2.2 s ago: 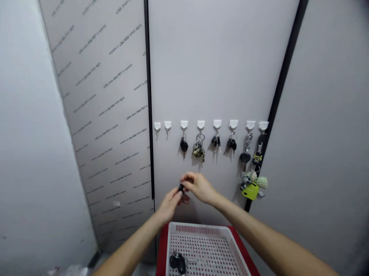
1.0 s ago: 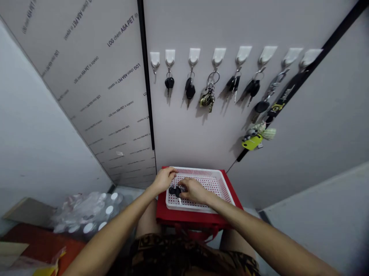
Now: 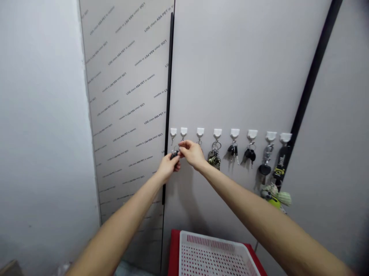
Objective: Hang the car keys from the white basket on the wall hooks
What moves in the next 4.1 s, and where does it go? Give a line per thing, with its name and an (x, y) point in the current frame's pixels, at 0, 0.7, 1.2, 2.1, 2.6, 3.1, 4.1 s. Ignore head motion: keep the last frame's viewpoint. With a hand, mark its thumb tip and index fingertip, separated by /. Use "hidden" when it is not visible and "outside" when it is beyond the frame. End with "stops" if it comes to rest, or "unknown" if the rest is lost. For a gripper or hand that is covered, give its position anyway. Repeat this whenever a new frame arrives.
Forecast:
black-headed key bunch: (175, 154) (172, 150) (172, 150) hidden hidden (171, 136) hidden
small black-headed key: (183, 147) (183, 147) (183, 147) (176, 136) (175, 132) (174, 123) hidden
black key with oval fob: (199, 151) (199, 151) (199, 151) (199, 151) (199, 151) (199, 151) (221, 262)
key ring with brass charms: (214, 156) (214, 156) (214, 156) (222, 139) (209, 209) (224, 268) hidden
left hand: (179, 157)/(180, 158) (181, 182)/(179, 172) (228, 167)/(206, 138) (180, 138)/(178, 137) (181, 135)/(179, 137) (178, 125)/(176, 128) unknown
right hand: (180, 148)/(178, 145) (190, 182)/(188, 168) (228, 168)/(245, 140) (228, 134)/(222, 132) (211, 200)/(204, 202) (201, 156)/(202, 152) (226, 241)/(218, 237)

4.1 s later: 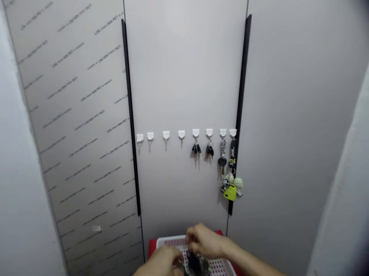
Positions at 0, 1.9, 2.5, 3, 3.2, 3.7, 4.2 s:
keys on metal clip: (223, 157) (234, 134) hidden hidden hidden hidden hidden
lanyard keychain with green tag: (231, 183) (239, 163) (193, 241) outside outside outside outside
right hand: (195, 236)/(188, 235) (236, 132)/(233, 137) (189, 243)/(191, 246) (197, 208)/(197, 223) (225, 160)/(224, 180) (207, 188)/(211, 211) outside/(207, 272)

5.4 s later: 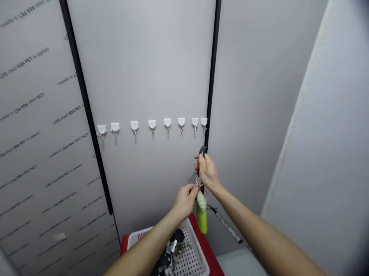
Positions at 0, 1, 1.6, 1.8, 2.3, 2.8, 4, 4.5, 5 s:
black and silver key bunch: hidden hidden hidden hidden hidden hidden (157, 251) (166, 230) (177, 185)
black car keys: hidden hidden (170, 237) (172, 238) (174, 223) (190, 143) (194, 141) stops
lanyard keychain with green tag: (201, 198) (203, 170) (201, 172) stops
left hand: (198, 186)/(201, 192) (190, 188)/(192, 183) (157, 255)/(159, 244) (155, 253)/(158, 245) (172, 232)/(171, 212) (195, 146)/(192, 141) (153, 256)/(157, 249) (158, 227)/(159, 224) (181, 190)/(178, 179)
right hand: (200, 156)/(194, 160) (201, 153)/(201, 153) (174, 241)/(171, 238) (176, 234)/(175, 239) (178, 217)/(170, 214) (196, 137)/(194, 135) (161, 256)/(159, 251) (168, 224)/(167, 228) (181, 178)/(180, 181)

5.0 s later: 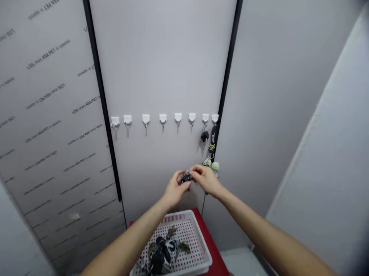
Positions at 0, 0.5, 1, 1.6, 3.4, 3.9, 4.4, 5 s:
key ring with brass charms: (182, 247) (182, 247) (182, 247) (171, 235) (174, 229) (178, 230) (174, 229) (175, 233)
black and silver key bunch: (186, 178) (190, 131) (192, 135) stops
left hand: (189, 183)/(187, 172) (190, 137)/(189, 129) (166, 208)/(169, 201) (160, 241)/(165, 236) (170, 243)/(174, 238) unknown
right hand: (190, 172)/(189, 175) (195, 126)/(193, 129) (186, 192)/(181, 189) (176, 234)/(175, 237) (179, 221)/(178, 221) (184, 221)/(179, 219) (185, 223)/(182, 224) (180, 236)/(176, 235)

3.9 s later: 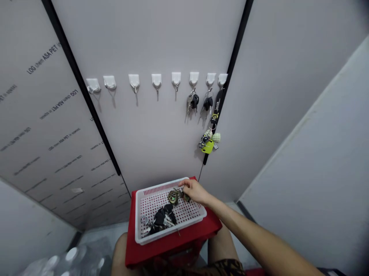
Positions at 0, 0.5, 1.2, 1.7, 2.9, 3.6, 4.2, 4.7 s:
black key with oval fob: hidden hidden hidden hidden hidden (159, 197) (161, 177) (160, 137)
key ring with brass charms: (178, 196) (174, 196) (174, 198) (181, 188) (178, 112) stops
right hand: (184, 189)/(179, 187) (185, 191)/(182, 192) (180, 201)/(176, 201) (182, 182)/(183, 183) (181, 86)/(176, 83) (183, 218)/(184, 219) (162, 187)/(163, 191) (156, 126)/(158, 128)

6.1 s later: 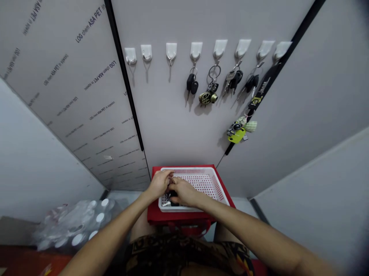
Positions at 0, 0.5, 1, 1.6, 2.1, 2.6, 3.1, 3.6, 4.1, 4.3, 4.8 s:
black-headed key bunch: (172, 202) (172, 202) (172, 202) (172, 202) (172, 202) (172, 202) (172, 202) (172, 202) (172, 202) (173, 201) (170, 176)
small black-headed key: hidden (176, 190) (176, 190) (176, 190) (176, 190) (176, 185) (153, 109) (147, 63) (149, 81) stops
keys on metal clip: (172, 190) (183, 175) (181, 152) (173, 87) (167, 94) stops
left hand: (170, 179)/(177, 174) (179, 180)/(184, 172) (176, 142)/(180, 137) (168, 88)/(169, 77) (173, 182)/(177, 177) (174, 185)/(175, 187) (151, 104)/(151, 103) (140, 53)/(145, 55) (158, 151)/(163, 149) (168, 190)/(172, 189) (173, 181)/(177, 172)
right hand: (172, 199)/(168, 191) (183, 166)/(183, 169) (179, 144)/(177, 150) (171, 71)/(170, 83) (181, 172)/(177, 171) (179, 190)/(176, 188) (157, 111)/(154, 106) (149, 61)/(145, 57) (175, 172)/(169, 169) (181, 204)/(176, 200) (174, 176)/(171, 177)

